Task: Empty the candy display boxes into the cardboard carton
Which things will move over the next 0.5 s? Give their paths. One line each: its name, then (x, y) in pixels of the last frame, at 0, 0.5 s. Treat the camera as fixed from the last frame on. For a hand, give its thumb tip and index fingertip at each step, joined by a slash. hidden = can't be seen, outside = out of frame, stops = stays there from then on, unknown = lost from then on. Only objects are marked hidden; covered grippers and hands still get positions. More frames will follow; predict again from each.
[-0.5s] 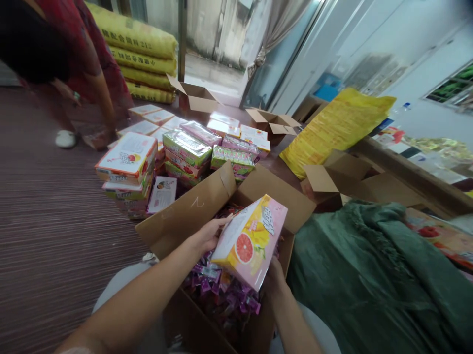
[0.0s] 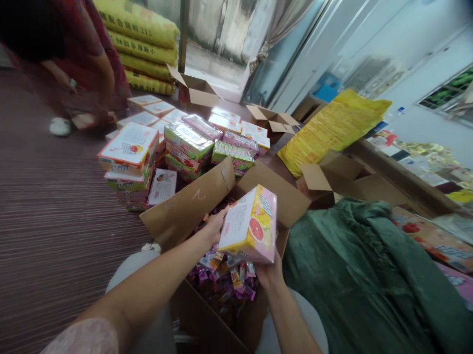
pink and yellow candy display box: (251, 225) (263, 231)
right hand: (271, 234)/(256, 229) (271, 247)/(283, 239)

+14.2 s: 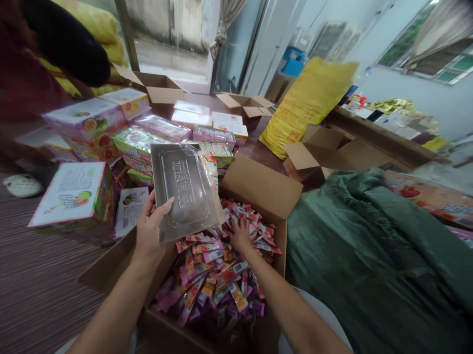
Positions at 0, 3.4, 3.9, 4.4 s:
orange candy display box: (186, 190) outside stops
green and pink candy display box: (75, 199) hidden hidden (259, 287)

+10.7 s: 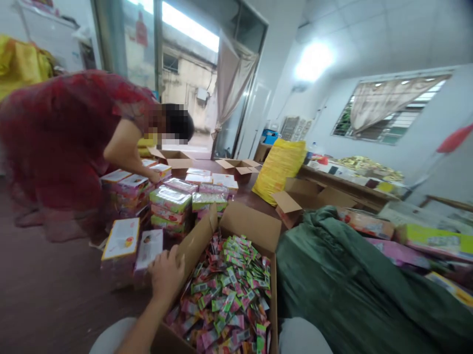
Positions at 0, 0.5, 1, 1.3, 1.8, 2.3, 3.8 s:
left hand: (178, 257)/(176, 248) (196, 262)/(191, 268) (192, 258)/(186, 264) (194, 261)/(189, 266) (188, 254)/(182, 261) (195, 261)/(189, 268) (193, 259)/(187, 266)

